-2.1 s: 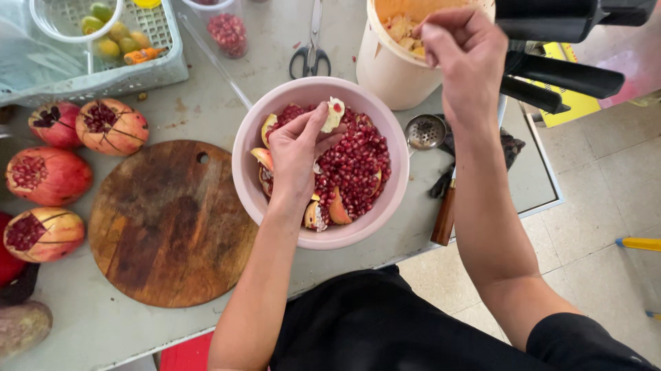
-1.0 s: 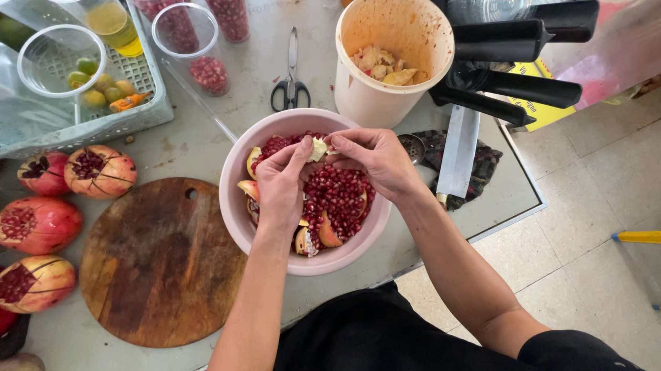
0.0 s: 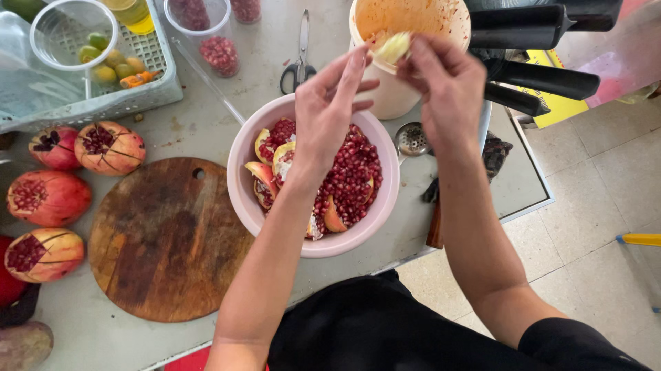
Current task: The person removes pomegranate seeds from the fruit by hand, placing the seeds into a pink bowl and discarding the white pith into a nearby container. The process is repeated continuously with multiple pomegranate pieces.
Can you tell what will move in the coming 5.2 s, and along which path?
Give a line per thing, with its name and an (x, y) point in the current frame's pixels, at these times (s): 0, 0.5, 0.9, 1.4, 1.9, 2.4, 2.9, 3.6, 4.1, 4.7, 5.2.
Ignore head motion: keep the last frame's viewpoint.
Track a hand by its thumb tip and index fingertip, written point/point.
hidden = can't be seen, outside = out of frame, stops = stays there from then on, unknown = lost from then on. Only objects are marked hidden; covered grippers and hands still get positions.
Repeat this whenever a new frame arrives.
pomegranate chunk with white membrane: (285, 160) (285, 160) (285, 160) (285, 160) (285, 160) (285, 160) (293, 176) (315, 143) (304, 148) (318, 151) (315, 143)
left hand: (356, 64)/(364, 48) (278, 136)/(276, 125) (272, 149)/(271, 138) (312, 113)/(309, 99) (395, 57)/(408, 14) (307, 76)/(305, 68) (249, 150)/(248, 144) (303, 112)/(307, 130) (321, 137)/(306, 134) (302, 128)/(302, 132) (304, 113)/(330, 134)
right hand: (420, 46)/(412, 39) (308, 198)/(301, 189) (293, 211)/(288, 206) (363, 106)/(360, 105) (415, 57)/(410, 38) (398, 22)/(398, 12) (290, 162)/(286, 150) (335, 143)/(325, 137) (333, 153)/(320, 140) (332, 160)/(331, 145) (394, 65)/(400, 41)

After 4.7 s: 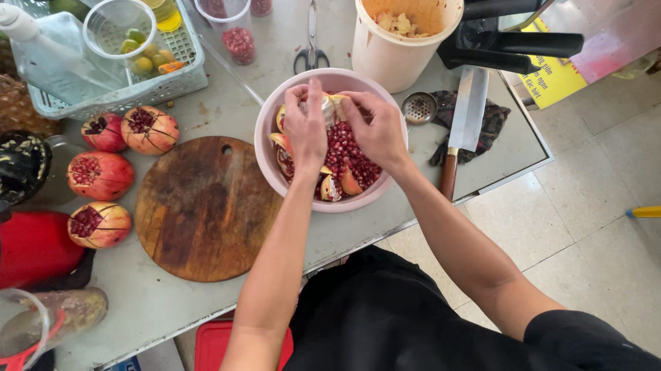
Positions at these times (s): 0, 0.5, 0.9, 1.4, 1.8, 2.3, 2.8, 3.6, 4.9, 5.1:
pomegranate chunk with white membrane: (328, 108) (325, 105) (324, 91) (327, 92) (321, 103) (323, 108) (320, 112) (317, 108) (319, 104) (311, 106)
left hand: (313, 83)/(313, 92) (315, 71)/(338, 91) (296, 60)/(332, 88) (312, 65)/(323, 90) (315, 77)/(316, 94) (320, 86)/(316, 100) (312, 81)/(312, 101) (308, 69)/(310, 92) (305, 73)/(319, 94) (307, 75)/(321, 86)
right hand: (340, 107)/(339, 96) (389, 19)/outside (335, 91)/(334, 66) (334, 94)/(332, 71) (336, 103)/(328, 86) (337, 105)/(330, 92) (342, 115)/(335, 105) (340, 102)/(334, 91) (347, 74)/(342, 95) (349, 75)/(333, 88)

